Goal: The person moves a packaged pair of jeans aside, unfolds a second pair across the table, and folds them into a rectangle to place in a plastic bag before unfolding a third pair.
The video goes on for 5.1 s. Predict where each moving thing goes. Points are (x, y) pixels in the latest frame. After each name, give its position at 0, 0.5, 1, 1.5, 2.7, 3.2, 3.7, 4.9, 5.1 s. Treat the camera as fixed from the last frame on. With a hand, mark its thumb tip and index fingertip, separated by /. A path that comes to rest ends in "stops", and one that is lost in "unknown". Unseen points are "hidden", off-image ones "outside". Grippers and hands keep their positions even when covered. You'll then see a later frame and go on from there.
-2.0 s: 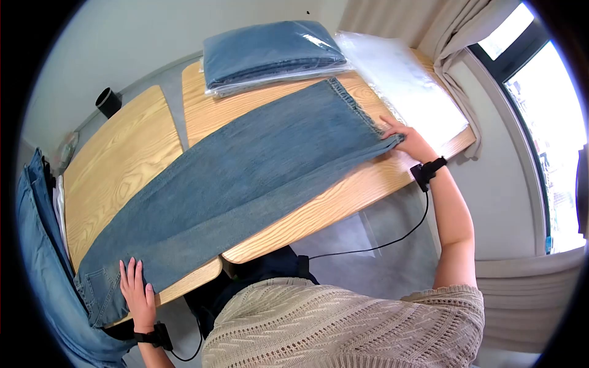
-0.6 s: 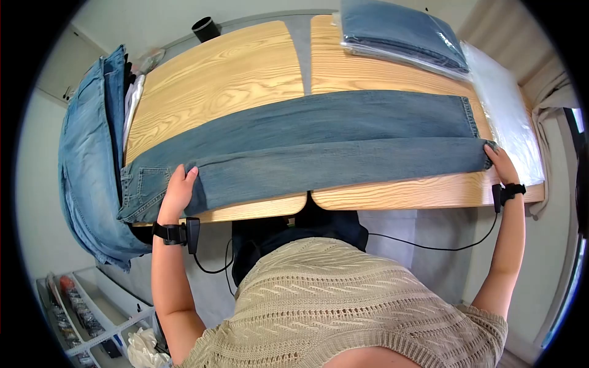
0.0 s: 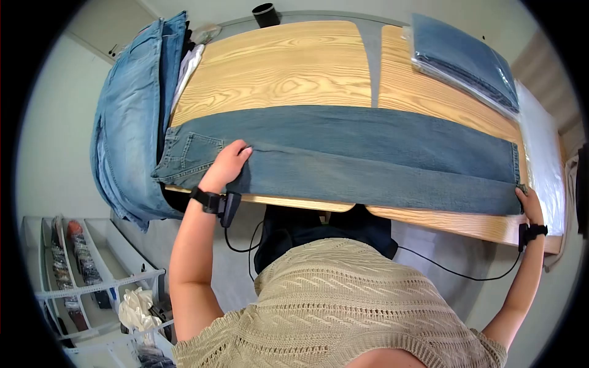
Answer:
blue jeans with frayed hems: (348, 156) (337, 156) (356, 154) (401, 157) (374, 152) (302, 154) (299, 147) (311, 145) (311, 145)
left hand: (250, 148)/(247, 148) (237, 166)/(233, 148) (267, 174)/(272, 149) (275, 172)/(278, 146) (299, 171)/(299, 144) (298, 173)/(297, 147) (290, 177)/(295, 144) (301, 183)/(310, 162) (296, 180)/(305, 163)
right hand: (517, 187)/(518, 188) (518, 187)/(516, 187) (519, 185)/(523, 185) (520, 196)/(525, 202) (547, 177)/(541, 171) (331, 174)/(329, 146) (330, 181)/(314, 150) (447, 194)/(448, 156) (450, 197)/(447, 161)

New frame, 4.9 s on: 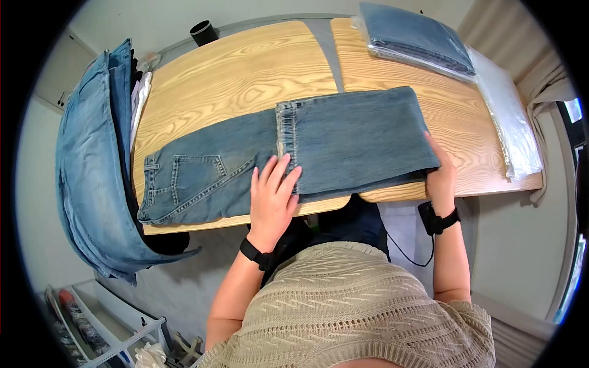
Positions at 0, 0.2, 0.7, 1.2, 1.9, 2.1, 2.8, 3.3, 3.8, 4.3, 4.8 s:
blue jeans with frayed hems: (293, 152) (291, 152) (290, 154) (287, 156) (263, 164) (263, 164) (255, 167) (243, 175) (238, 174) (257, 165) (266, 156)
left hand: (292, 193)/(298, 169) (286, 191)/(293, 171) (290, 195)/(298, 176) (289, 195)/(303, 170) (269, 203)/(272, 182) (168, 221)/(167, 216) (154, 216)/(158, 202) (149, 215)/(154, 203) (139, 198)/(155, 197) (139, 198)/(148, 192) (134, 88)/(128, 81)
right hand: (432, 166)/(426, 132) (435, 169)/(425, 136) (436, 172)/(420, 138) (442, 172)/(428, 135) (299, 195)/(297, 157) (297, 196)/(294, 157) (303, 197)/(295, 156) (183, 227)/(161, 214) (182, 213)/(161, 194) (282, 197)/(276, 166) (290, 202)/(287, 165)

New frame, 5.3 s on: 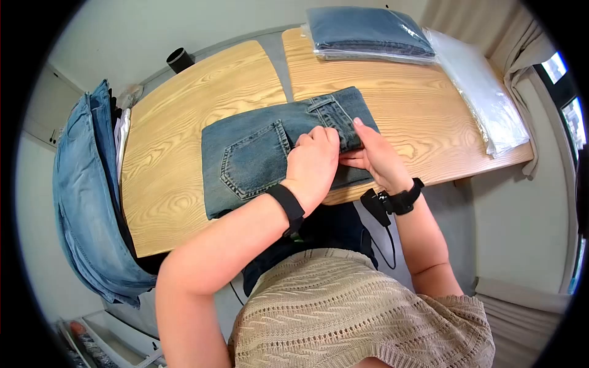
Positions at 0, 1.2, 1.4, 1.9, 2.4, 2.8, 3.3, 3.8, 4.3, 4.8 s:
blue jeans with frayed hems: (281, 150) (299, 151) (298, 152) (290, 154) stops
left hand: (324, 151)/(325, 141) (274, 222)/(260, 199) (271, 221)/(259, 198) (263, 225)/(254, 202) (264, 225)/(256, 202) (264, 224)/(256, 201) (266, 225)/(258, 202) (264, 225)/(255, 203) (266, 229)/(255, 204) (270, 230)/(256, 204)
right hand: (359, 116)/(343, 126) (387, 129)/(381, 127) (385, 133)/(379, 130) (378, 126)/(368, 125) (376, 121)/(366, 124) (372, 123)/(370, 130) (320, 140)/(322, 124) (312, 164)/(311, 140) (480, 112)/(485, 107) (495, 122)/(496, 122)

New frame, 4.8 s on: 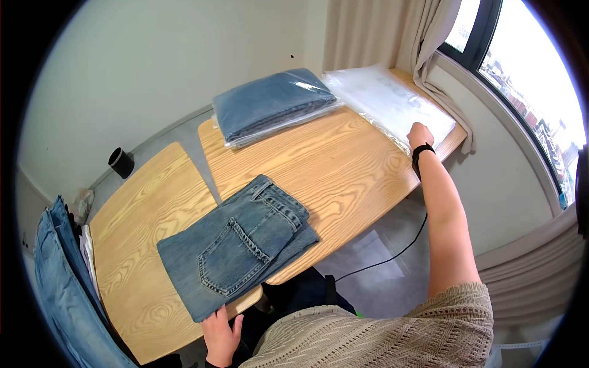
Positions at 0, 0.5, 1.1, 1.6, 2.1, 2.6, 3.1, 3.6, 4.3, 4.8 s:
blue jeans with frayed hems: (237, 247) (237, 247) (237, 247) (237, 247) (239, 240) (244, 243) (310, 204) (314, 205) (280, 223) (198, 283)
clear plastic bag: (388, 104) (389, 103) (240, 211) (227, 282) (162, 278) (157, 280) (158, 259) stops
left hand: (240, 317)/(220, 300) (240, 317)/(221, 300) (169, 323)/(160, 289) (176, 279)/(178, 258) (103, 283)/(88, 263) (116, 301)/(106, 290) (110, 300)/(104, 287) (234, 257)/(227, 239) (207, 265)/(203, 246) (157, 338)/(157, 331)
right hand: (413, 131)/(413, 131) (400, 109)/(400, 115) (187, 249)/(191, 263) (186, 333)/(192, 330) (266, 208)/(270, 189) (273, 220)/(275, 216) (363, 185)/(357, 184) (386, 187)/(378, 176) (352, 211)/(349, 177) (216, 255)/(219, 228)

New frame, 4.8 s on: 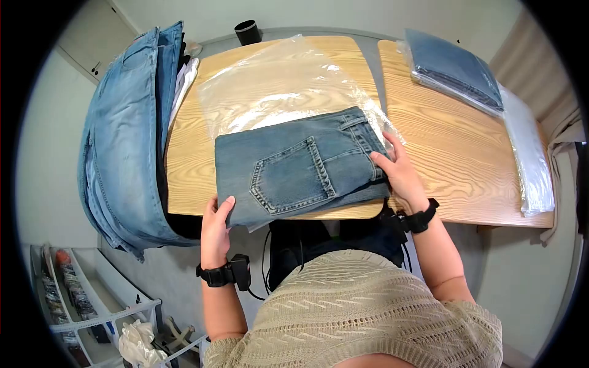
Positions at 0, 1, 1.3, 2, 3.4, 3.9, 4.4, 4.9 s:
blue jeans with frayed hems: (299, 167) (325, 151) (330, 150) (331, 147) (416, 141) (422, 148) (425, 162) (465, 183)
clear plastic bag: (290, 110) (290, 110) (290, 110) (290, 110) (281, 131) (286, 127) (286, 123) (293, 120)
left hand: (230, 196)/(229, 189) (325, 220)/(305, 154) (331, 200)/(324, 144) (354, 192)/(351, 148) (269, 223)/(268, 212) (263, 215)/(272, 203) (273, 205)/(301, 187) (306, 192)/(334, 174)
right hand: (371, 152)/(381, 132) (330, 192)/(322, 176) (342, 189)/(338, 182) (365, 166)/(358, 154) (461, 180)/(447, 160) (471, 195)/(455, 168) (471, 208)/(458, 175) (498, 229)/(492, 194)

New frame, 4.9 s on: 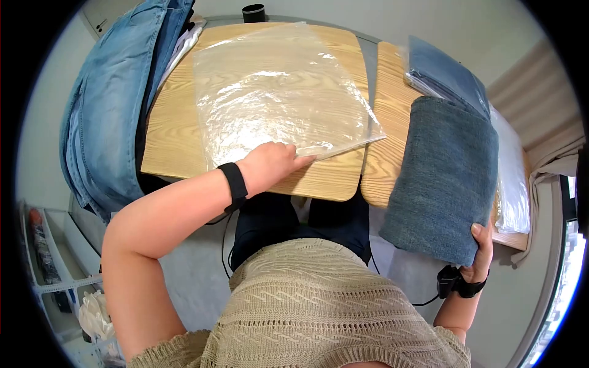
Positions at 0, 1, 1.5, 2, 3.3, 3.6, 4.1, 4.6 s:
blue jeans with frayed hems: (444, 179) (317, 163) (290, 111) (275, 116) (254, 93) (241, 67) (265, 66) (270, 65)
clear plastic bag: (281, 97) (275, 71) (277, 82) (266, 98) (258, 107) (254, 100) (256, 106) (262, 114)
left hand: (281, 163)/(312, 150) (233, 127)/(261, 72) (260, 147)/(310, 97) (245, 169)/(284, 138) (222, 217)/(215, 175) (216, 220)/(210, 180) (203, 224)/(206, 188) (201, 226)/(205, 198)
right hand: (475, 224)/(470, 194) (345, 196)/(348, 158) (310, 135)/(313, 105) (315, 83)/(325, 84) (277, 91)/(281, 101) (258, 61)/(261, 66) (278, 63)/(283, 68) (282, 77)/(286, 83)

